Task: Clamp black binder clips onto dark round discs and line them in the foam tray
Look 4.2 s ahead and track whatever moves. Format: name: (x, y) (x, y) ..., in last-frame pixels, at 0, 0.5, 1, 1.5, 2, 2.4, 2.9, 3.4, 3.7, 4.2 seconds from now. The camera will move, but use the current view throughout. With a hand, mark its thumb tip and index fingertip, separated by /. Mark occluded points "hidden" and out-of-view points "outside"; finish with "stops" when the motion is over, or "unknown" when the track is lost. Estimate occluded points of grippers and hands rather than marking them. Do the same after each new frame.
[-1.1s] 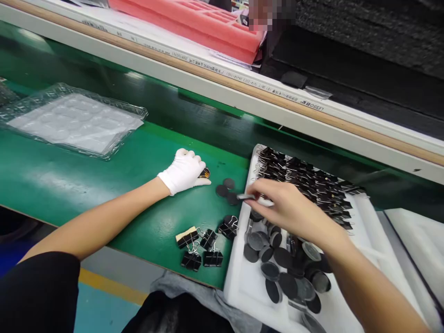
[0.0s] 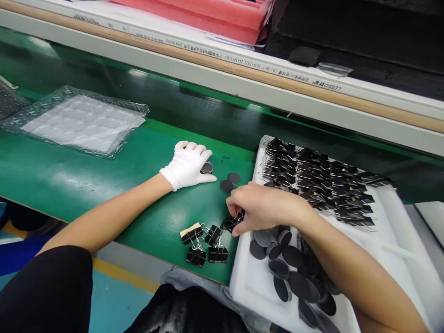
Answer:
dark round disc: (206, 167) (204, 168) (205, 165) (208, 165) (214, 165) (214, 165) (225, 157) (227, 155) (215, 159) (210, 159)
black binder clip: (232, 221) (223, 166) (223, 167) (222, 167) (224, 167) (223, 166) (222, 152) (220, 153) (208, 156) (204, 159)
black binder clip: (213, 235) (213, 235) (213, 235) (213, 235) (213, 235) (213, 235) (213, 235) (218, 208) (226, 165) (220, 164)
left hand: (214, 177)/(210, 158) (209, 177)/(207, 162) (205, 171)/(201, 160) (208, 170)/(204, 161) (214, 171)/(210, 160) (215, 172)/(210, 161) (212, 173)/(218, 155) (223, 158)/(227, 146) (211, 162)/(210, 153) (206, 165)/(203, 156)
right hand: (237, 229)/(238, 218) (228, 164)/(231, 170) (218, 133)/(222, 141) (226, 133)/(223, 138) (230, 135)/(225, 140) (228, 134)/(225, 139) (221, 173)/(223, 173) (218, 200)/(222, 203) (230, 160)/(232, 164) (217, 131)/(223, 138)

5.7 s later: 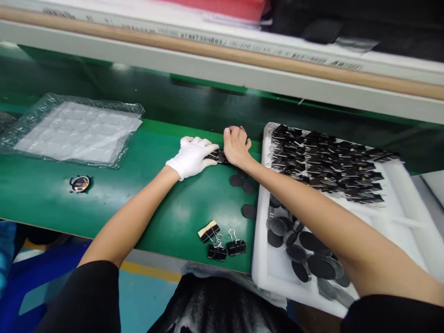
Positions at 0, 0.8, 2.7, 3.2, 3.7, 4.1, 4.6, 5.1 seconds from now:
dark round disc: (218, 156) (248, 160) hidden hidden hidden hidden hidden hidden
black binder clip: (212, 155) (236, 160) (381, 153) (388, 163) hidden hidden hidden hidden
black binder clip: (223, 157) (256, 158) (394, 157) (399, 164) hidden hidden hidden hidden
round black part with orange interior: hidden hidden (182, 146) (182, 146) (185, 149) (190, 154) (198, 161) (204, 165)
dark round disc: hidden hidden hidden hidden hidden hidden (279, 198) (239, 171)
left hand: (215, 160)/(217, 149) (208, 145)/(212, 146) unknown
right hand: (225, 129)/(223, 130) (261, 162)/(259, 155) (391, 159)/(391, 159) (396, 161)/(401, 171) outside (268, 191)/(261, 188) (277, 203)/(271, 192) (240, 180)/(231, 168)

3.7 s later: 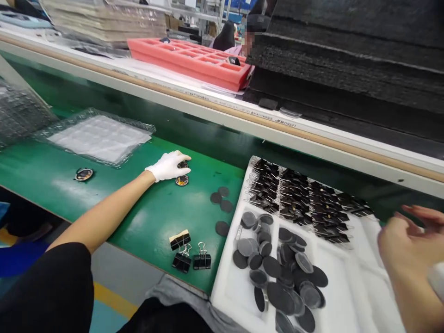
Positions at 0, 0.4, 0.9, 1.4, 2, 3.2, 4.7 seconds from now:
black binder clip with beige tape: (180, 240) (180, 240) (180, 240) (180, 240) (180, 240) (206, 185) (208, 179)
round black part with orange interior: (182, 165) (184, 169) (188, 175) (194, 180) (194, 183) hidden hidden
dark round disc: hidden hidden (253, 221) (220, 189) (198, 182) (191, 174) (196, 178)
left hand: (189, 170)/(190, 159) (195, 171)/(198, 161) (190, 201)/(186, 196) (196, 186)/(195, 175) (198, 188)/(202, 174) (192, 180)/(195, 168) (197, 184)/(195, 174)
right hand: (417, 212)/(429, 195) (238, 208)/(234, 205) (251, 225)/(248, 214) (219, 196)/(213, 185) (202, 185)/(199, 181) (207, 180)/(205, 180) (216, 158)/(219, 159)

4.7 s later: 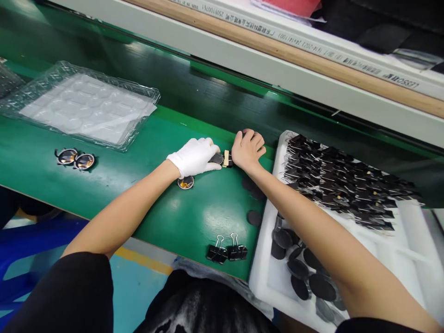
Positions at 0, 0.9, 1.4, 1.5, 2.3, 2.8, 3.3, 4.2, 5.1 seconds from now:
black binder clip with beige tape: (228, 159) (228, 158) (228, 158) (228, 157) (227, 156) (218, 147) (207, 151) (216, 157) (218, 156)
black binder clip: (237, 252) (237, 252) (237, 252) (237, 252) (232, 236) (246, 160) (231, 158) (226, 159) (234, 159)
left hand: (219, 167)/(214, 154) (223, 165)/(220, 156) (224, 165)/(224, 156) (225, 165)/(224, 157) (225, 161)/(232, 150) (220, 161)/(224, 142) (215, 164)/(204, 149) (221, 168)/(214, 154) (217, 134)/(204, 162)
right hand: (240, 133)/(242, 133) (241, 134)/(241, 137) (242, 133)/(241, 137) (240, 132)/(240, 137) (230, 241)/(232, 232) (245, 156)/(246, 159) (229, 152)/(234, 154) (237, 127)/(235, 131) (230, 162)/(228, 155)

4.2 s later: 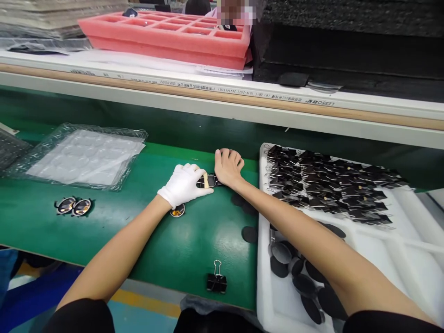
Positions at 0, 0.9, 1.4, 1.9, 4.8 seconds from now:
black binder clip with beige tape: (203, 181) (202, 181) (219, 177) outside (392, 186)
black binder clip: (214, 180) (216, 180) (235, 176) outside (402, 188)
dark round disc: (209, 180) (209, 181) (228, 177) outside hidden
round black part with orange interior: (178, 210) (178, 210) (178, 210) (178, 210) (180, 196)
left hand: (211, 190)/(203, 178) (197, 162)/(191, 189) (189, 156)/(197, 170) (194, 155)/(191, 168) (180, 195)/(176, 183)
right hand: (217, 151)/(218, 153) (215, 185)/(213, 178) (236, 180)/(229, 173) outside (389, 270)/(370, 244)

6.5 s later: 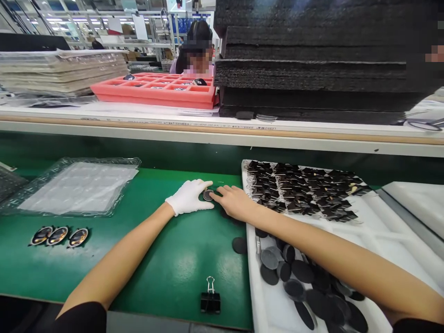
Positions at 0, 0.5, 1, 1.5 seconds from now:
black binder clip: (210, 302) (210, 302) (209, 207) (209, 196)
dark round disc: (208, 195) (209, 195) (193, 190) (198, 195)
left hand: (213, 203)/(212, 184) (214, 202)/(210, 191) (198, 196)/(197, 186) (200, 201)/(204, 183)
right hand: (224, 201)/(211, 196) (221, 304)/(207, 276) (210, 203)/(213, 208) (206, 167)/(210, 170)

